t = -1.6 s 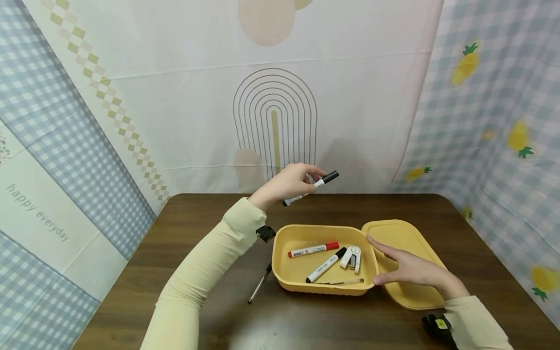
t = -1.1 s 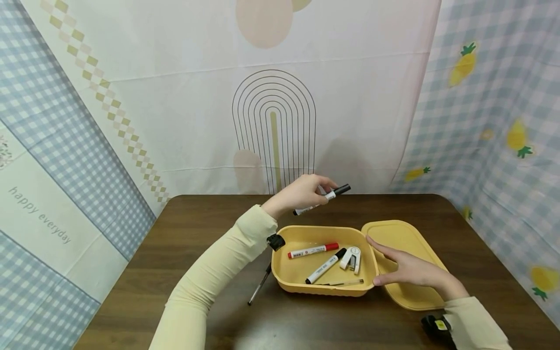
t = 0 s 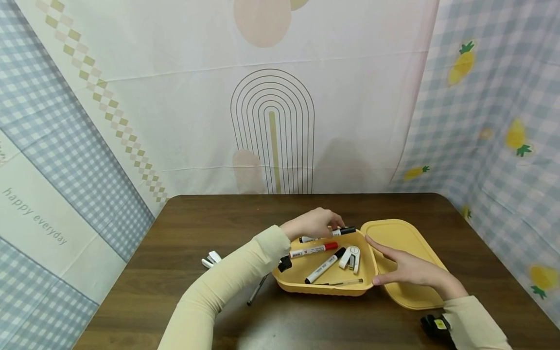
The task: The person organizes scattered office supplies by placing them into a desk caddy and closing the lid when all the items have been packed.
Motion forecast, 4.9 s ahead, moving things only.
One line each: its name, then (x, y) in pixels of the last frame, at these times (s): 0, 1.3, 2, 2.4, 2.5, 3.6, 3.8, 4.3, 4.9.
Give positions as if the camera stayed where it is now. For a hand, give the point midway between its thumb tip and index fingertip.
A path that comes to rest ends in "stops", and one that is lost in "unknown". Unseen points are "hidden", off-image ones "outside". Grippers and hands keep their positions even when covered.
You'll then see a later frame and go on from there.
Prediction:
white marker with black cap: (328, 234) (322, 245) (322, 248) (320, 248) (320, 246) stops
left hand: (340, 232) (334, 242) (335, 245) (332, 241) (333, 241) (325, 226) (320, 224) (300, 210) (281, 210)

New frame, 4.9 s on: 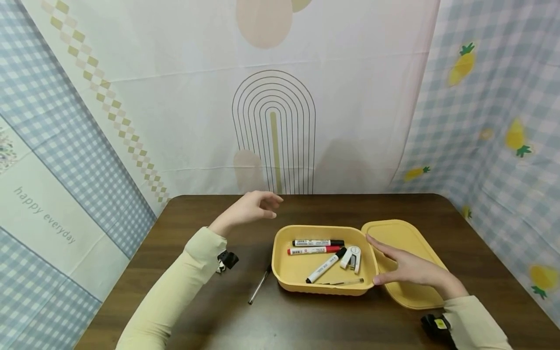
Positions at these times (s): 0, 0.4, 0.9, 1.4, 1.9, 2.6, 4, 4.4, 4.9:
clear pen with black cap: (262, 283) (262, 283) (262, 283) (262, 283) (262, 282) (257, 277) (251, 262) (247, 234) (243, 206)
left hand: (282, 209) (272, 220) (267, 236) (270, 250) (275, 264) (272, 265) (263, 251) (257, 222) (252, 194)

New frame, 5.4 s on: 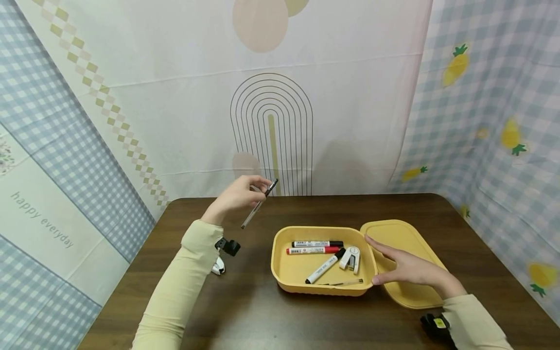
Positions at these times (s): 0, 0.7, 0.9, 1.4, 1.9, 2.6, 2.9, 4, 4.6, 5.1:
clear pen with black cap: (261, 203) (295, 192) (301, 195) (314, 215) (324, 229) (327, 247) (326, 253) (320, 253) stops
left hand: (270, 191) (307, 181) (314, 185) (330, 207) (338, 226) (341, 245) (340, 250) (339, 252) (342, 238) (331, 228)

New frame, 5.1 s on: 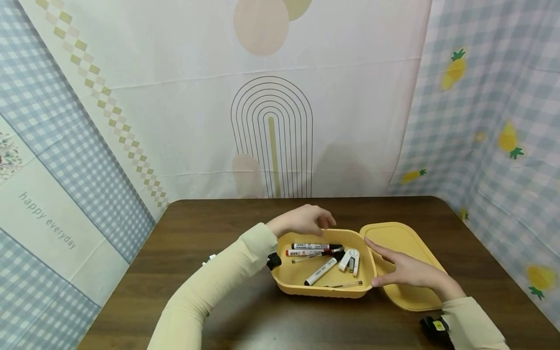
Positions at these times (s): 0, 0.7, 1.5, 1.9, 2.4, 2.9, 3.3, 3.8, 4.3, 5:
small white stapler: (211, 260) (211, 260) (211, 260) (211, 260) (211, 260) (211, 260) (211, 260) (211, 260) (218, 261) (230, 256)
left hand: (330, 230) (299, 218) (259, 204) (239, 203) (223, 211) (220, 228) (220, 240) (217, 251) (218, 258) (231, 255)

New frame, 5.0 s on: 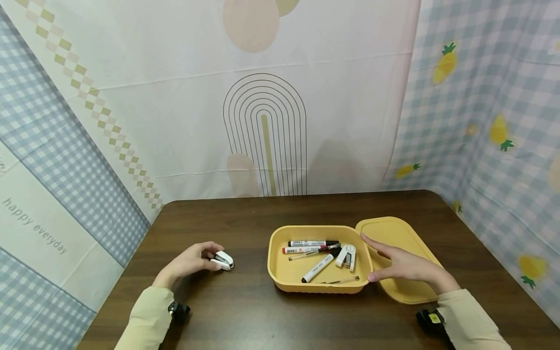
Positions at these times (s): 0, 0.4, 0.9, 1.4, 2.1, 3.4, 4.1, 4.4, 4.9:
small white stapler: (222, 261) (232, 256) (236, 254) (234, 252) (225, 237) (231, 194) (267, 180) (282, 174) (298, 170)
left hand: (225, 258) (236, 254) (243, 254) (242, 253) (233, 237) (239, 194) (274, 182) (289, 175) (304, 172)

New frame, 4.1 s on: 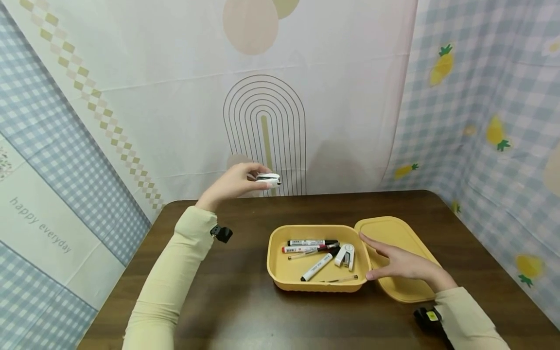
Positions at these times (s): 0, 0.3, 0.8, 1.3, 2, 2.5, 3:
small white stapler: (267, 180) (281, 173) (297, 169) (309, 188) (319, 223) (304, 261) (304, 261)
left hand: (273, 181) (288, 175) (303, 172) (315, 188) (323, 219) (320, 240) (318, 239)

